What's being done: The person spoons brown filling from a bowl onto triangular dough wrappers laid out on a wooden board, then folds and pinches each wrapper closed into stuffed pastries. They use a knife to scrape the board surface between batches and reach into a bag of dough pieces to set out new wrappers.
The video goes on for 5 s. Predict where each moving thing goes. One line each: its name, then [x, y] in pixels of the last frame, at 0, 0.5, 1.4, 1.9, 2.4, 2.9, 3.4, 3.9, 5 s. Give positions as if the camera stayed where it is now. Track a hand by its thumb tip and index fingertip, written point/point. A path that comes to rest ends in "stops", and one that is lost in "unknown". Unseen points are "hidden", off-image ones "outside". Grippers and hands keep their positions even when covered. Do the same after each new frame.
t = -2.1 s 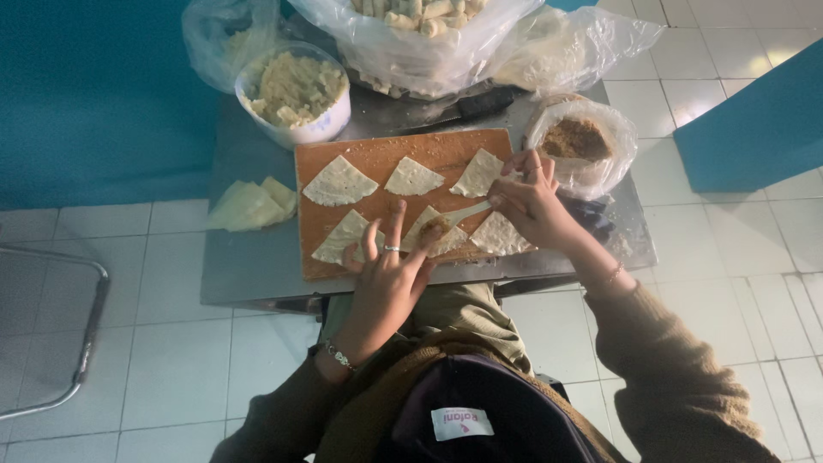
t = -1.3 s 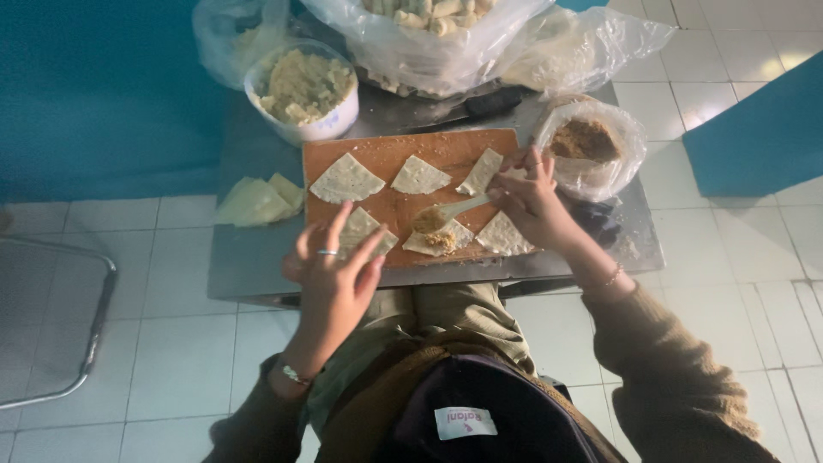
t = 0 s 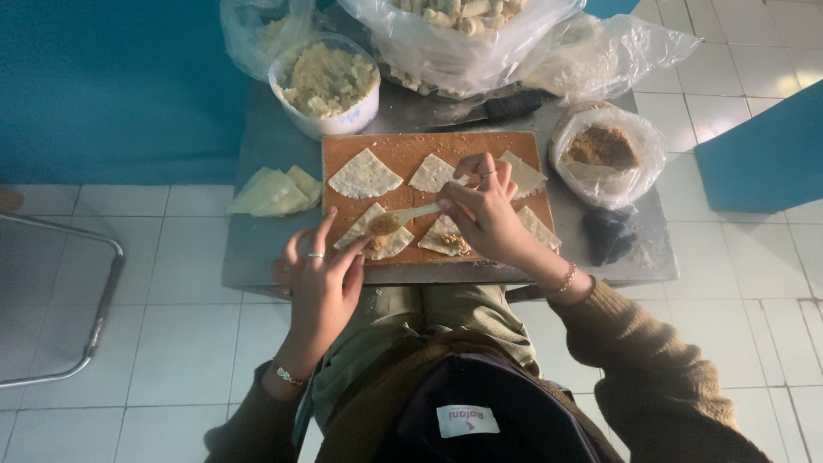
pale plastic spoon: [409, 213] [531, 211] [543, 236] [543, 237] [549, 234] [617, 175] [612, 161] [617, 153] [532, 166]
left hand: [358, 264]/[367, 244] [378, 243]/[367, 244] [508, 270]/[520, 240] [515, 272]/[518, 248] [507, 276]/[511, 248] [517, 249]/[521, 238] [505, 236]/[521, 229] [479, 196]/[501, 187] [469, 207]/[491, 185]
right hand: [442, 209]/[440, 205] [575, 215]/[572, 212] [587, 243]/[580, 236] [589, 245]/[582, 238] [592, 242]/[588, 237] [664, 196]/[657, 209] [638, 166]/[635, 174] [654, 158]/[646, 169] [565, 157]/[560, 155]

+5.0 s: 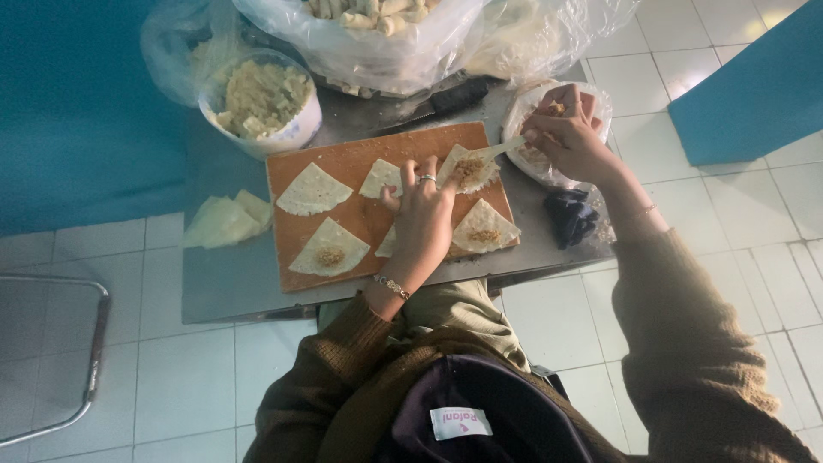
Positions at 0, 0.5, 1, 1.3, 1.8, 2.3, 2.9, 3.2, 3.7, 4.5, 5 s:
pale plastic spoon: [496, 150] [500, 145] [427, 151] [418, 154] [417, 155] [420, 154] [422, 151] [492, 127] [566, 111] [573, 128] [563, 110]
left hand: [438, 202]/[457, 177] [435, 201]/[456, 180] [374, 212]/[391, 178] [375, 210]/[387, 172] [376, 214]/[394, 174] [374, 210]/[388, 179] [375, 210]/[386, 176] [395, 201]/[383, 157] [382, 180]/[376, 153] [371, 183]/[381, 159] [357, 176]/[362, 157]
right hand: [527, 138]/[523, 136] [540, 132]/[533, 126] [463, 144]/[460, 141] [445, 141]/[446, 140] [448, 144]/[447, 138] [450, 144]/[451, 141] [457, 142]/[458, 139] [537, 129]/[532, 119] [610, 118]/[604, 124] [605, 126]/[605, 136] [605, 109]/[597, 117]

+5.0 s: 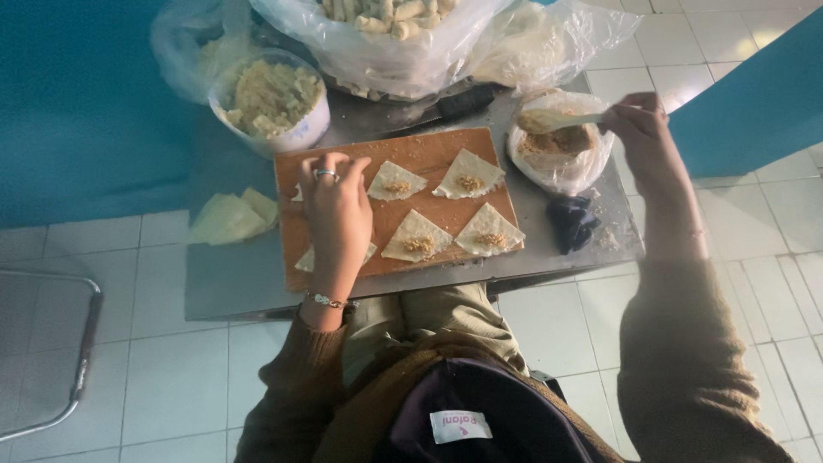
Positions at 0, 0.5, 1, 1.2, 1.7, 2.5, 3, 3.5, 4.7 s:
pale plastic spoon: [566, 120] [385, 149] [357, 165] [357, 167] [357, 166] [603, 115] [582, 143] stops
left hand: [362, 177]/[368, 159] [304, 216]/[318, 188] [311, 209]/[331, 174] [312, 219]/[330, 184] [315, 215]/[331, 183] [329, 207]/[325, 201] [395, 254]/[381, 246] [401, 248]/[395, 245] [422, 248]/[429, 218]
right hand: [605, 120]/[598, 127] [415, 135]/[416, 133] [390, 155]/[389, 151] [389, 158]/[388, 155] [394, 156]/[394, 152] [643, 127]/[639, 134] [459, 252]/[462, 233] [449, 244]/[451, 234] [448, 246]/[455, 208]

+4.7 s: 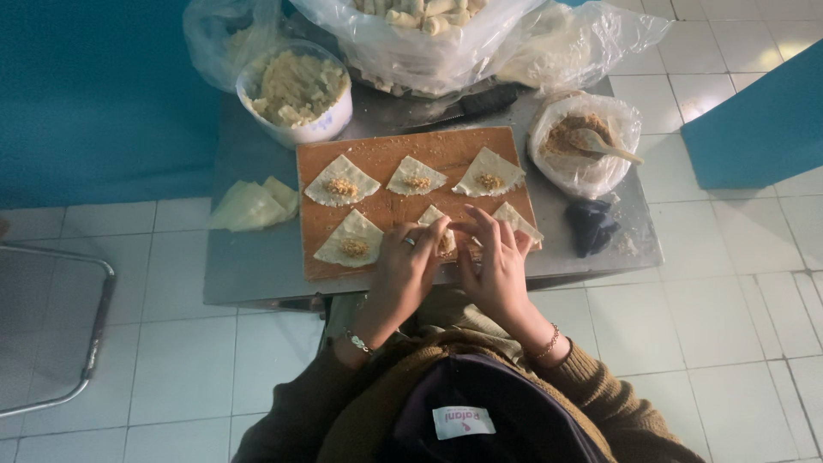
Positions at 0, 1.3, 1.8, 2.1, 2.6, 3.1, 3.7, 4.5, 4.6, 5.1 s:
left hand: [436, 246]/[445, 215] [441, 249]/[434, 234] [438, 252]/[434, 240] [442, 238]/[435, 233] [439, 238]/[429, 239] [430, 241]/[432, 232] [438, 239]/[431, 232] [432, 243]/[430, 235] [439, 236]/[433, 230] [430, 227]/[432, 220]
right hand: [462, 244]/[471, 207] [462, 254]/[465, 210] [454, 260]/[449, 227] [452, 248]/[449, 235] [448, 243]/[450, 210] [447, 245]/[444, 224] [450, 239]/[444, 227] [445, 236]/[450, 222] [448, 236]/[444, 229] [444, 232]/[440, 222]

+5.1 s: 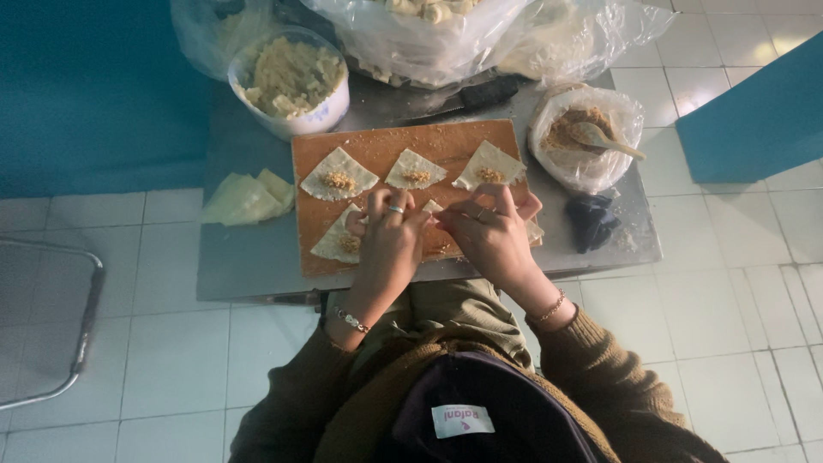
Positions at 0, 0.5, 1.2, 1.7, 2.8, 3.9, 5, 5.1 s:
triangular dough wrapper: [432, 211] [430, 207] [433, 190] hidden hidden hidden hidden hidden
triangular dough wrapper: [341, 237] [341, 237] [341, 237] [341, 237] [367, 230] [359, 227] [357, 218] [356, 218]
left hand: [428, 221]/[430, 214] [418, 220]/[421, 194] [367, 220]/[363, 195] [326, 252]/[308, 242] [362, 241]/[356, 225] [366, 265]/[353, 220] [352, 242]/[353, 232] [354, 247]/[354, 238]
right hand: [443, 226]/[438, 217] [456, 232]/[429, 203] [444, 200]/[438, 187] [446, 107]/[439, 46] [384, 244]/[393, 223] [379, 259]/[362, 203] [372, 239]/[368, 231] [374, 240]/[370, 232]

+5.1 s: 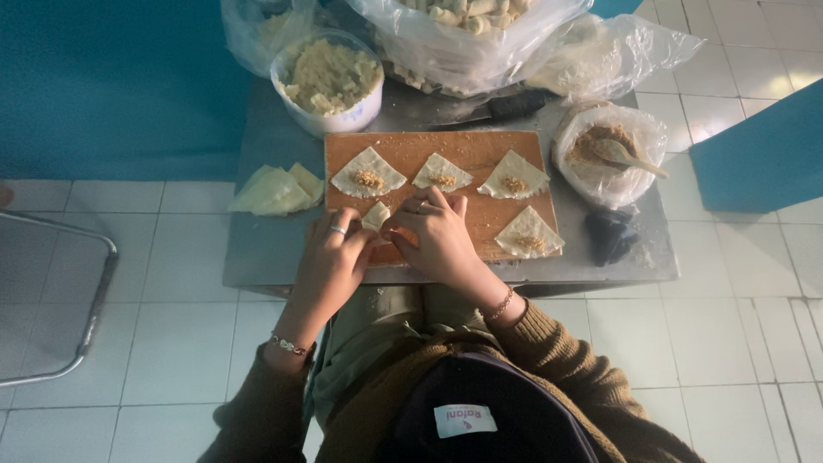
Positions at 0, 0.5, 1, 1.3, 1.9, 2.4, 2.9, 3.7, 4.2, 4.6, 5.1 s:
triangular dough wrapper: [375, 219] [377, 217] [376, 215] [377, 213] [376, 203] [378, 196] hidden hidden hidden hidden hidden
left hand: [371, 246]/[372, 237] [372, 240]/[370, 232] [374, 234]/[369, 228] [366, 231]/[368, 223] [373, 214]/[371, 191] [332, 190]/[325, 182] [340, 185]/[334, 182] [345, 179]/[340, 178] [347, 175]/[353, 155] [362, 183]/[369, 153] [352, 197]/[356, 160]
right hand: [391, 241]/[388, 233] [393, 242]/[382, 232] [391, 241]/[382, 223] [393, 232]/[382, 216] [393, 221]/[380, 205] [389, 208]/[384, 186] [435, 126]/[438, 95] [391, 180]/[401, 169] [382, 184]/[382, 166] [382, 182]/[381, 149] [379, 192]/[367, 150]

